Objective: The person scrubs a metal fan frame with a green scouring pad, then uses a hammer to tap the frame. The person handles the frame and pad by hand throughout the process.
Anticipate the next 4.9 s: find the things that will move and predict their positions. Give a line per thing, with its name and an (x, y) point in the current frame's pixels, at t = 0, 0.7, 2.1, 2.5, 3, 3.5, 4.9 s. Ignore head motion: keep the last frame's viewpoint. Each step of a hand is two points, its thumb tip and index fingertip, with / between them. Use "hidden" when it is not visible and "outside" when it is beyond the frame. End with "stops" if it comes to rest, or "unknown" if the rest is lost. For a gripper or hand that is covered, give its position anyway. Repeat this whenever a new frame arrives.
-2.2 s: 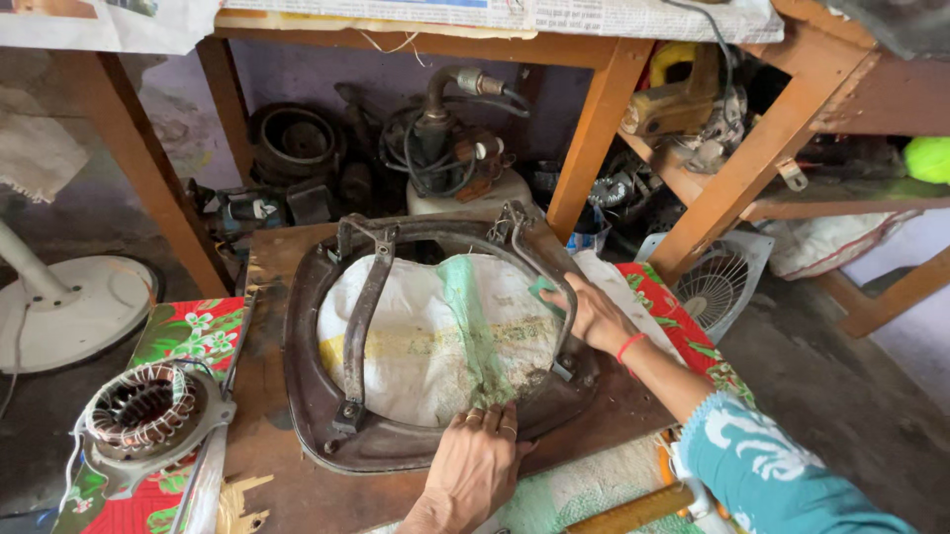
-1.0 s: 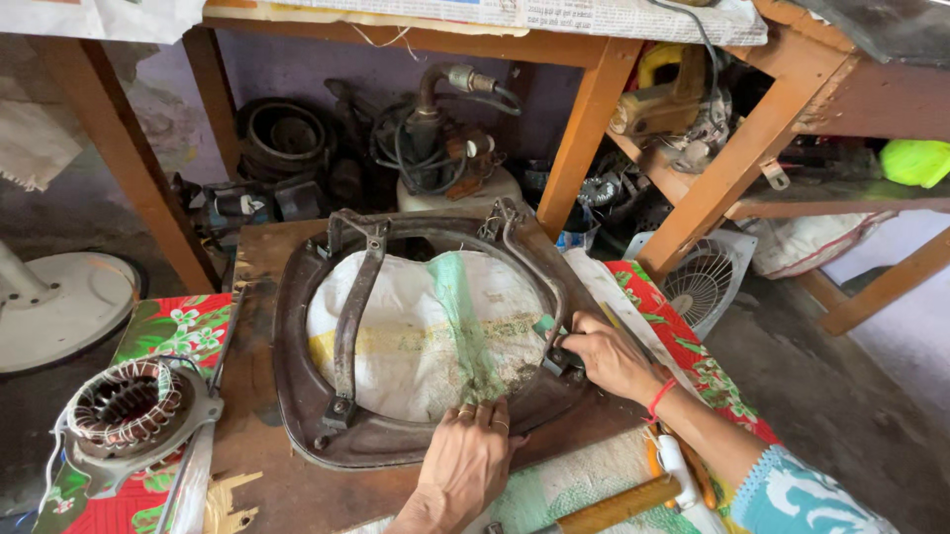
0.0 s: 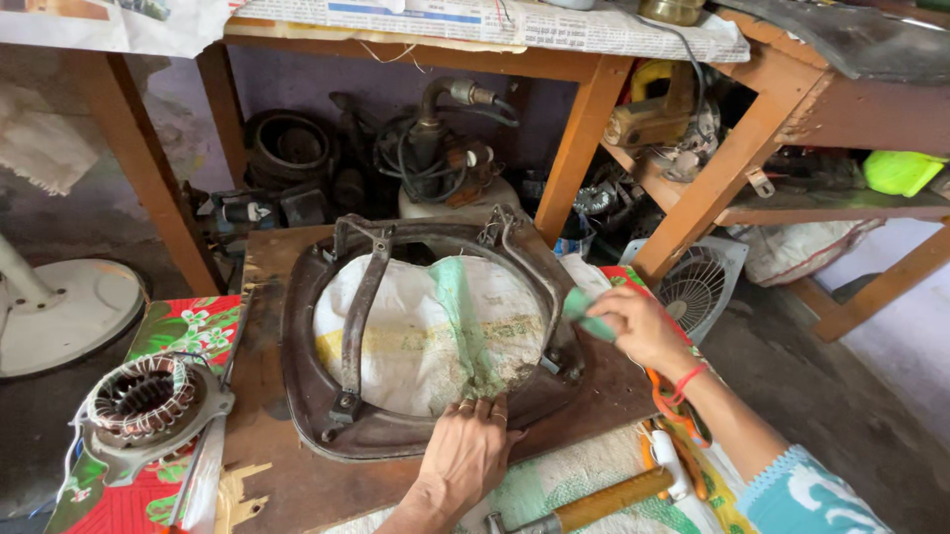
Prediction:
green scouring pad: (585, 311) (569, 329) (560, 289) (572, 318) (572, 309) (552, 277) (561, 289)
right hand: (613, 324)/(588, 314) (599, 353)/(568, 342) (582, 303)/(551, 296) (598, 343)/(563, 325) (592, 321)/(566, 312) (549, 300)/(547, 295) (571, 315)/(566, 309)

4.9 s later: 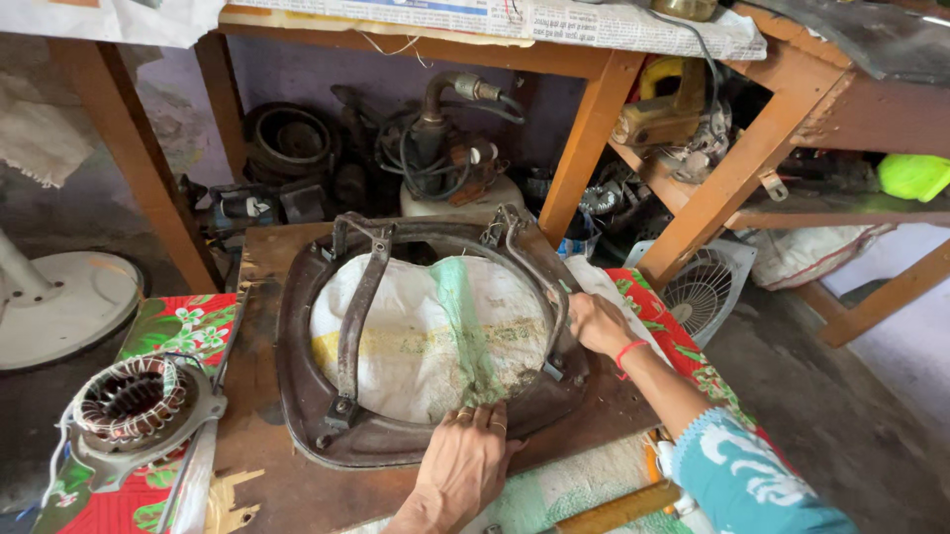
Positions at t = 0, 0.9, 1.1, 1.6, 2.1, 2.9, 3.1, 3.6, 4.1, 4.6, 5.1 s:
green scouring pad: (568, 294) (573, 318) (566, 294) (576, 335) (561, 371) (554, 376) (573, 404) (533, 405) (441, 347) (431, 337) (389, 350)
left hand: (516, 446)/(495, 407) (514, 442)/(493, 400) (514, 445)/(494, 404) (514, 445)/(493, 405) (509, 444)/(491, 406) (509, 445)/(490, 405) (509, 443)/(488, 405) (509, 446)/(494, 407) (508, 453)/(502, 425) (447, 363)/(405, 331) (405, 351)/(395, 324)
right hand: (577, 321)/(573, 315) (585, 320)/(568, 314) (578, 309)/(557, 296) (595, 352)/(574, 348) (560, 359)/(555, 350) (565, 384)/(551, 359) (587, 421)/(566, 386) (547, 415)/(529, 390) (471, 364)/(439, 336) (446, 353)/(462, 304) (432, 375)/(415, 372)

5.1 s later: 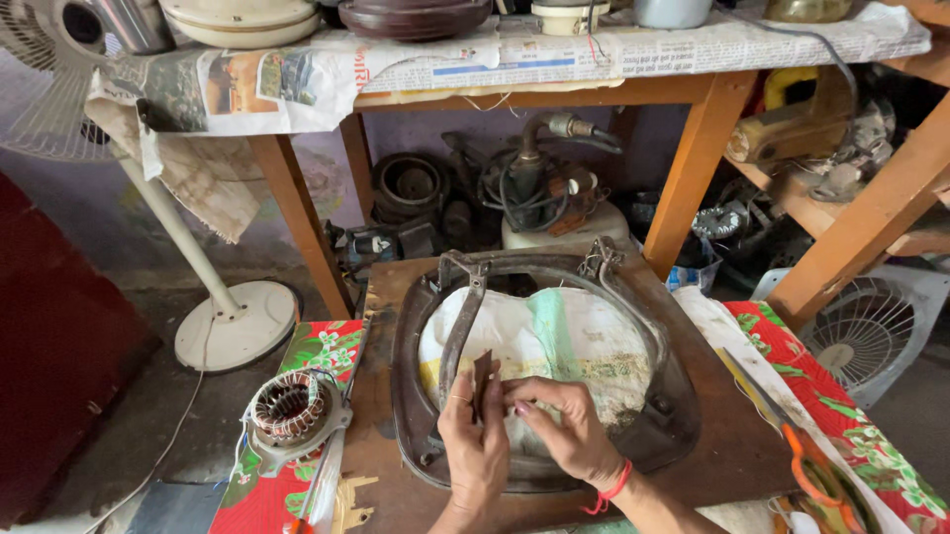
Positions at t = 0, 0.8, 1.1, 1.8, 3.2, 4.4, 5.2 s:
green scouring pad: (482, 381) (473, 316) (467, 310) (470, 320) (462, 273) (490, 315) (485, 330)
left hand: (497, 383)/(488, 357) (469, 311)/(457, 294) (474, 315)/(456, 324) (471, 314)/(477, 336) (478, 289)/(468, 301) (485, 321)/(461, 321) (468, 311)/(454, 301)
right hand: (523, 408)/(506, 405) (474, 431)/(488, 438) (475, 438)/(494, 442) (477, 442)/(506, 455) (479, 440)/(499, 449) stops

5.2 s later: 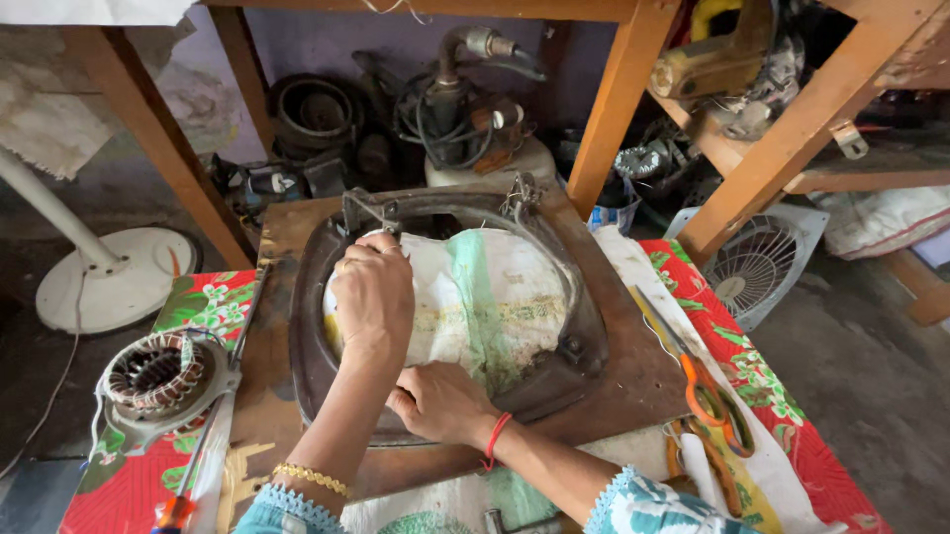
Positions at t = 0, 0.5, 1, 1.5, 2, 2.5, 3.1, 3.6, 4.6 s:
green scouring pad: (390, 281) (386, 292) (421, 325) (448, 356) (455, 324) (461, 348) (486, 325) (458, 357) (467, 351)
left hand: (371, 261)/(353, 251) (379, 297)/(353, 286) (404, 307)/(442, 299) (399, 333)/(438, 294) (377, 326)/(433, 284) (352, 328)/(426, 280) (341, 328)/(433, 279) (339, 327)/(436, 278) (381, 339)/(435, 283)
right hand: (388, 396)/(408, 404) (392, 400)/(408, 400) (442, 332)/(429, 314) (470, 308)/(456, 320) (458, 348)/(454, 335) (472, 361)/(450, 341) (485, 338)/(495, 338) (467, 366)/(458, 341) (464, 360)/(448, 329)

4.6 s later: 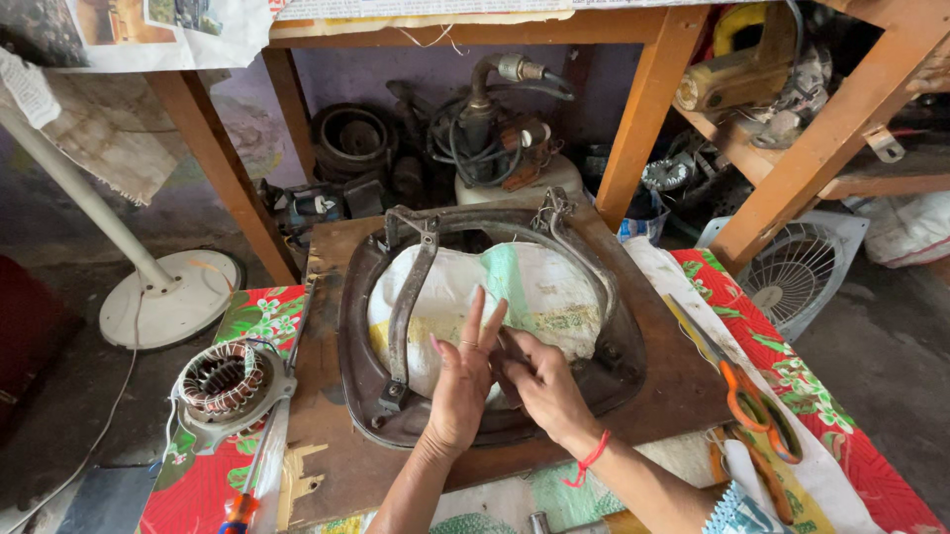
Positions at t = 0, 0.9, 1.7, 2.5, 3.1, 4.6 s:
green scouring pad: (508, 356) (490, 389) hidden (519, 393) (448, 404) (529, 418)
left hand: (434, 340)/(479, 290) (387, 339)/(454, 290) (631, 528)/(632, 465) (641, 515)/(608, 479) (637, 514)/(634, 478) (633, 501)/(613, 484)
right hand: (506, 365)/(490, 335) (486, 394)/(467, 385) (534, 382)/(498, 375) (514, 396)/(520, 379) (446, 418)/(456, 408) (492, 432)/(514, 402)

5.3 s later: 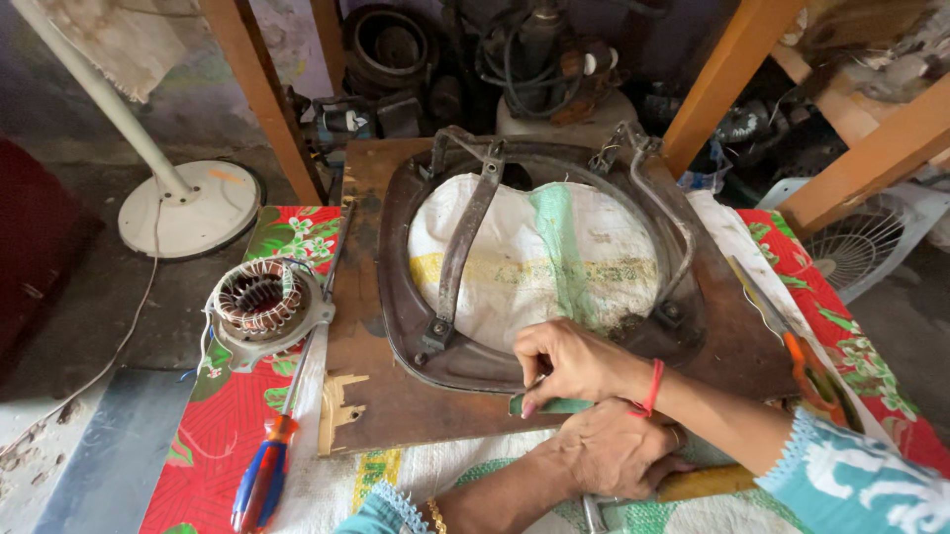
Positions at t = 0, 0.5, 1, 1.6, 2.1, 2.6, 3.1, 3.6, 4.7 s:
green scouring pad: (549, 403) (520, 385) (624, 351) (606, 360) (610, 366) (617, 354) (633, 323) (601, 348) (579, 373)
left hand: (681, 474)/(663, 450) (678, 467)/(675, 444) (657, 464)/(660, 438) (576, 406)/(551, 358) (571, 408)/(542, 359) (569, 410)/(540, 362) (572, 411)/(541, 363) (571, 410)/(546, 362) (545, 411)/(547, 354)
right hand: (529, 420)/(550, 385) (486, 390)/(523, 356) (603, 347)/(614, 329) (634, 405)/(609, 352) (645, 397)/(630, 347) (646, 391)/(633, 343) (635, 376)/(627, 353) (621, 382)/(610, 355) (551, 431)/(582, 359)

